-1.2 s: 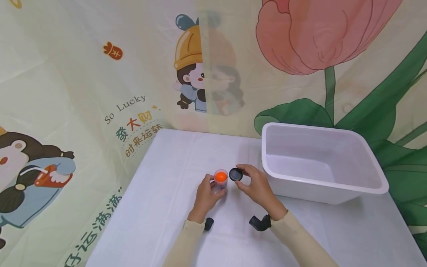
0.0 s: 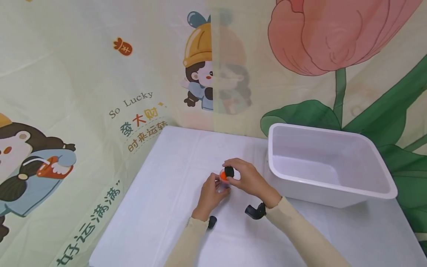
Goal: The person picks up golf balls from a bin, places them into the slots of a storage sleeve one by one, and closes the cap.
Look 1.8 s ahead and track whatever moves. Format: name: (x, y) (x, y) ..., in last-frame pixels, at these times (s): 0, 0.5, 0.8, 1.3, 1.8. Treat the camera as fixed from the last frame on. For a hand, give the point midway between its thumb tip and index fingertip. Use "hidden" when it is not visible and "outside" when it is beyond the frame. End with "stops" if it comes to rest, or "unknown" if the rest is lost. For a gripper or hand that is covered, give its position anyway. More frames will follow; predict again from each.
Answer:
right hand: (224, 173) (220, 177) (224, 175) (232, 181) (233, 185)

